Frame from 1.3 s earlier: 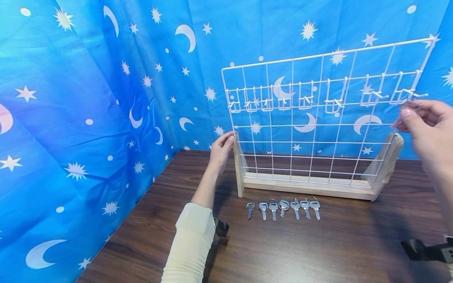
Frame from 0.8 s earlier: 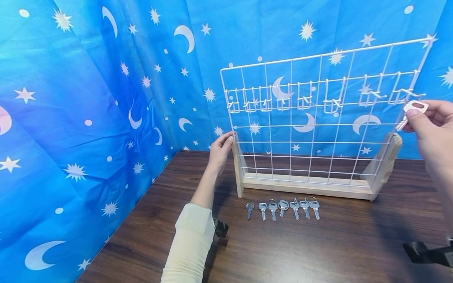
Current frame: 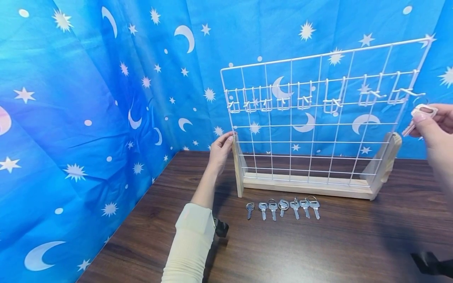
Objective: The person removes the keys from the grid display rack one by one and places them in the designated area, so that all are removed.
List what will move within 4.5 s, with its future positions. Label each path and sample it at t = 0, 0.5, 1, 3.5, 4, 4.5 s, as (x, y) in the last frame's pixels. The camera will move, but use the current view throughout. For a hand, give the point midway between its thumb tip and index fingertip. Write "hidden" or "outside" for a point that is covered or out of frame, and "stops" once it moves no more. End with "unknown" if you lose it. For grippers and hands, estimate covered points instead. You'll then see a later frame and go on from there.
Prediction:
silver key with ring: (420, 115) (393, 140) (369, 158) hidden hidden (326, 208)
right hand: (419, 111) (392, 137) (368, 156) unknown

